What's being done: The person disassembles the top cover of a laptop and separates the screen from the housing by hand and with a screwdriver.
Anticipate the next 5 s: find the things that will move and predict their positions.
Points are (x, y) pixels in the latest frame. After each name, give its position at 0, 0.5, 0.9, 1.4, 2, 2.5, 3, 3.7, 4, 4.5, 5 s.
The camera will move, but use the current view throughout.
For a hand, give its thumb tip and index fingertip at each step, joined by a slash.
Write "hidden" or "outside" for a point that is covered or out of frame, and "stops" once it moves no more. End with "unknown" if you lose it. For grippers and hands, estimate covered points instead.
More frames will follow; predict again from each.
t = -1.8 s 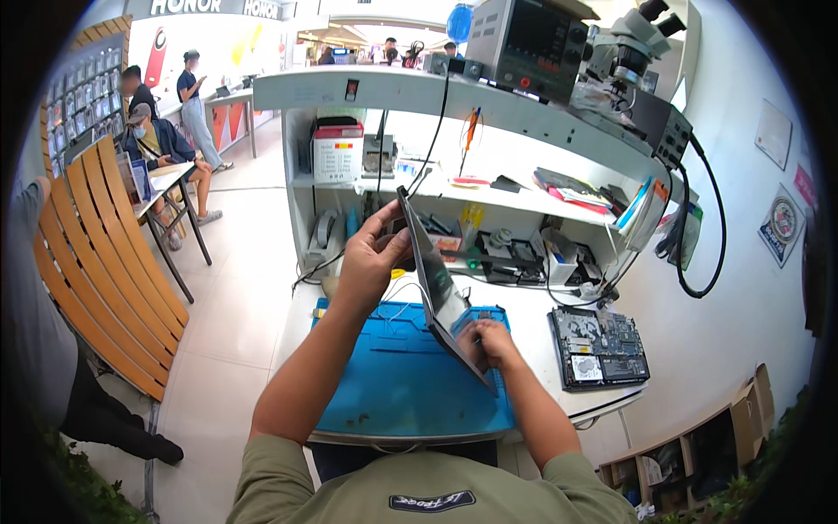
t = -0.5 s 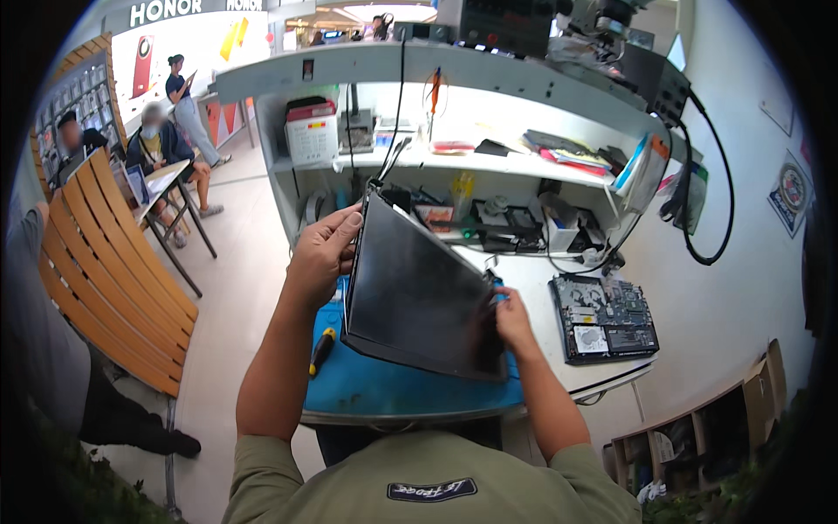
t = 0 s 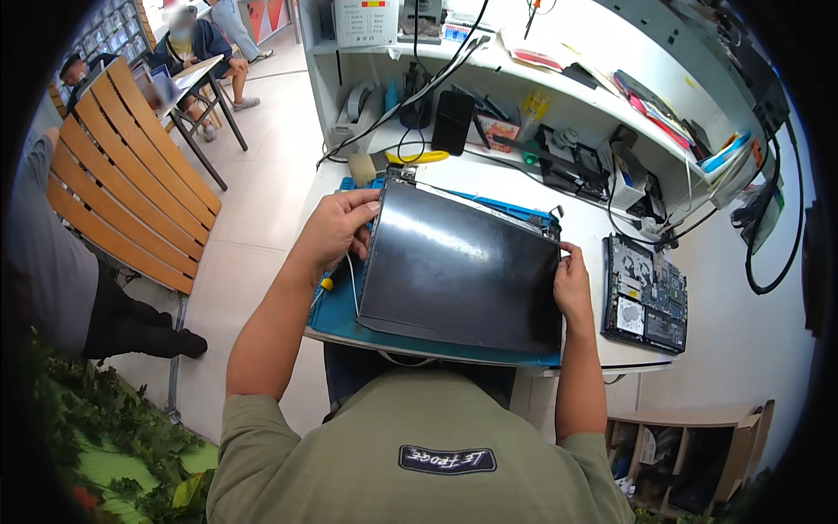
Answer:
laptop LCD panel: (461, 272) (464, 284) (467, 287) (467, 289) (467, 292) (469, 291) (469, 288) stops
black laptop lid housing: (461, 274) (464, 285) (467, 287) (467, 289) (467, 292) (469, 291) stops
left hand: (379, 205)/(389, 198) (378, 236)/(378, 227) (378, 240)/(378, 230) (380, 224)/(382, 219) (380, 212)/(373, 220) (384, 216)/(381, 219) (383, 208)/(388, 215) (388, 225)/(397, 220) (392, 249)/(395, 228) (390, 250)/(391, 231) (399, 258)/(395, 234)
right hand: (566, 262)/(562, 247) (566, 266)/(566, 249) (568, 264)/(563, 250) (567, 260)/(558, 249) (566, 259)/(555, 246) (565, 255)/(554, 245) (562, 256)/(554, 249) (567, 325)/(561, 308) (570, 339)/(561, 320) (552, 354)/(558, 339) (548, 356)/(560, 339)

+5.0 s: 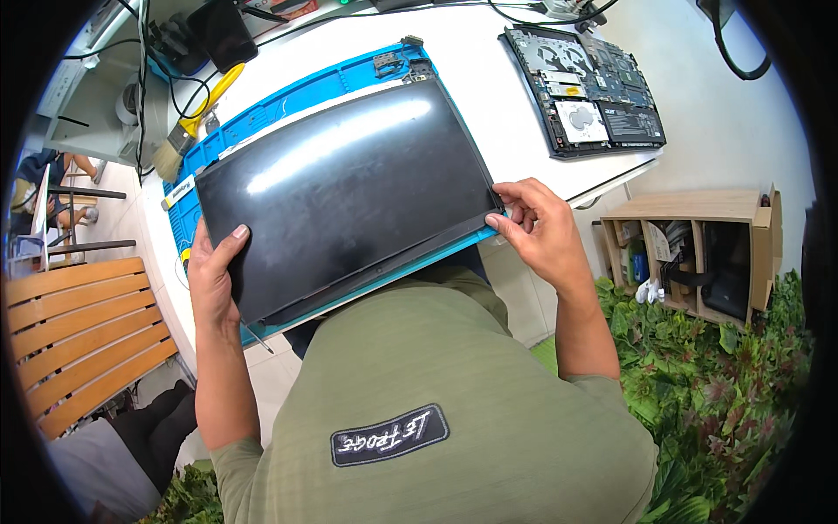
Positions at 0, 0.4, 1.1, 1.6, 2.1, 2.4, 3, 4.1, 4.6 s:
laptop LCD panel: (346, 193) (351, 190) (351, 188) (351, 187) (349, 189) (347, 193) (327, 199) (333, 196) (334, 196)
black laptop lid housing: (348, 198) (355, 196) (355, 194) (352, 192) (351, 194) (349, 198) (328, 201) (334, 198) (336, 198)
left hand: (243, 228)/(233, 197) (242, 229)/(229, 195) (235, 226)/(223, 198) (225, 210)/(210, 198) (222, 211)/(215, 204) (228, 217)/(217, 207) (227, 236)/(222, 224) (292, 312)/(296, 272) (294, 314)/(292, 276)
right hand: (493, 221)/(499, 192) (510, 211)/(504, 201) (499, 224)/(500, 213) (501, 223)/(504, 212) (501, 224)/(504, 209) (503, 221)/(507, 208) (478, 244)/(467, 224) (328, 301)/(320, 288) (338, 294)/(323, 283)

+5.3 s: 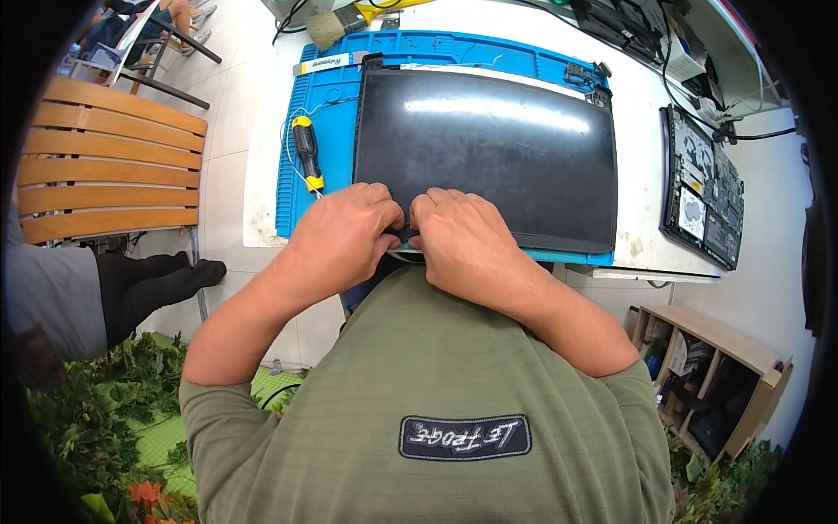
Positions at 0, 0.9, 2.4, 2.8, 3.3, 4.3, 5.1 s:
laptop LCD panel: (488, 155) (491, 157) (473, 160) (475, 157) (478, 158) (515, 164) (508, 154)
black laptop lid housing: (488, 157) (491, 160) (474, 163) (476, 160) (479, 160) (514, 168) (508, 158)
left hand: (388, 243)/(390, 228) (389, 239)/(392, 224) (356, 232)/(358, 219) (360, 235)/(361, 222) (362, 239)/(358, 225) (335, 244)/(349, 222) (340, 248)/(347, 222)
right hand: (438, 243)/(430, 229) (426, 246)/(424, 238) (431, 242)/(426, 231) (431, 244)/(427, 232) (442, 252)/(437, 246) (626, 247)/(624, 234) (606, 239)/(608, 237)

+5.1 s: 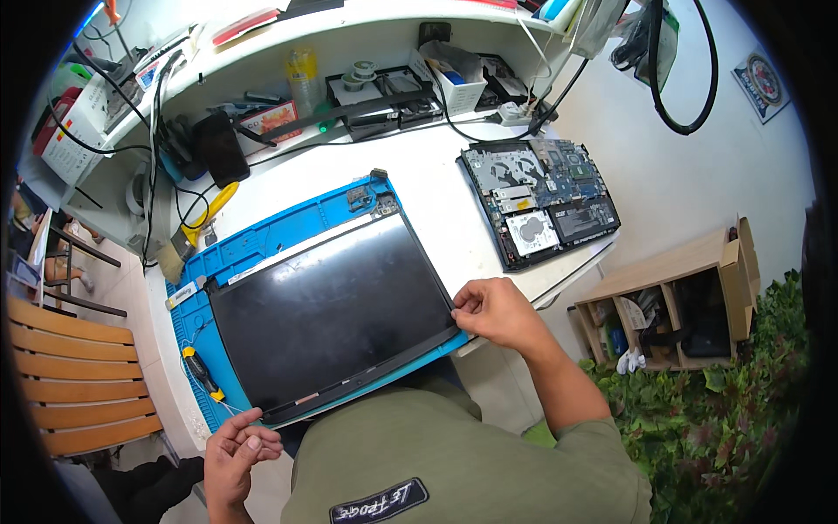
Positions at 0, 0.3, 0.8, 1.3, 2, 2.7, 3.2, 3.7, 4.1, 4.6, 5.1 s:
left hand: (254, 435)/(254, 411) (218, 427)/(236, 411) (202, 432)/(222, 419) (216, 435)/(224, 409) (210, 393)/(212, 370) (241, 351)/(229, 323) (222, 323)/(228, 308) (217, 285)/(222, 279) (220, 284)/(227, 278) (221, 287)/(226, 282) (213, 285)/(221, 279)
right hand: (456, 315)/(460, 309) (453, 318)/(460, 309) (454, 315)/(455, 303) (444, 301)/(449, 274) (443, 291)/(439, 269) (441, 288)/(434, 269) (433, 265)/(432, 252) (407, 229)/(412, 221) (400, 214)/(414, 212) (399, 212)/(409, 212) (414, 231)/(420, 230)

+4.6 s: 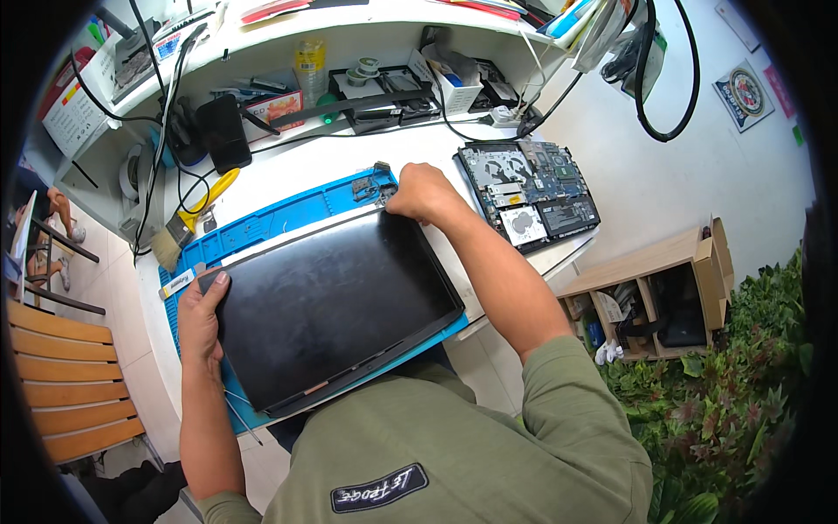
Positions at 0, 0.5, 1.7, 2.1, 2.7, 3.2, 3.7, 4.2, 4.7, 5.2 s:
laptop LCD panel: (330, 307) (330, 303) (320, 295) (316, 288) (327, 302) (330, 293) (290, 215) (293, 148) (303, 172) (299, 177)
left hand: (222, 275)/(227, 269) (214, 272)/(221, 267) (235, 330)/(225, 301) (216, 310)/(217, 276) (222, 330)/(219, 288) (224, 333)/(205, 285) (134, 257)/(193, 252) (187, 177)/(194, 183) (213, 200)/(207, 181) (211, 207)/(202, 184)
right hand: (402, 205)/(410, 206) (416, 223)/(421, 223) (459, 303)/(462, 293) (460, 304)/(461, 294) (447, 289)/(440, 278) (445, 275)/(435, 260) (429, 186)/(429, 171) (407, 89)/(399, 90) (399, 107)/(388, 112) (390, 127)/(384, 129)

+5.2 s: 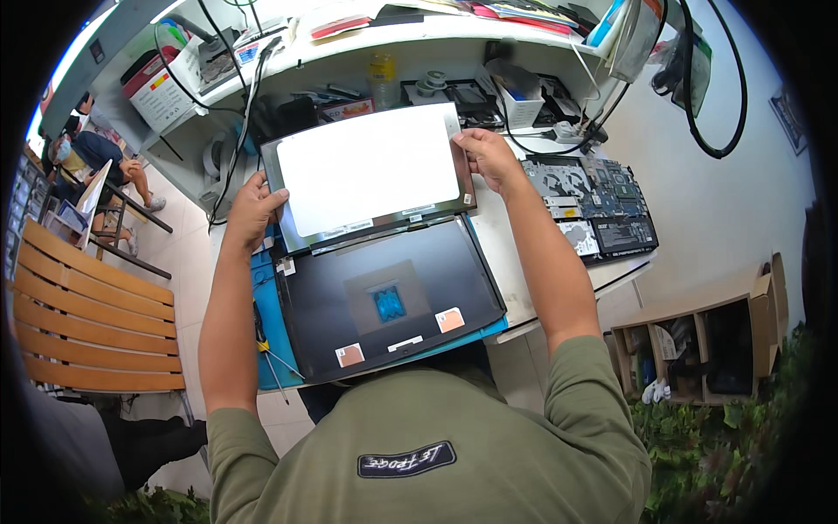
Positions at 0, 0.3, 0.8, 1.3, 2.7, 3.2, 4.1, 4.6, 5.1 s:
laptop LCD panel: (369, 174) (373, 178) (372, 184) (371, 187) stops
left hand: (287, 190)/(281, 171) (289, 193)/(285, 175) (288, 200)/(283, 183) (289, 208)/(284, 190) stops
right hand: (455, 136)/(451, 138) (457, 165)/(463, 156) (441, 226)/(441, 222) (427, 241)/(439, 220) (439, 217)/(448, 223) (436, 221)/(443, 223) (434, 218)/(442, 222) (438, 216)/(444, 222) (435, 220)/(437, 218)

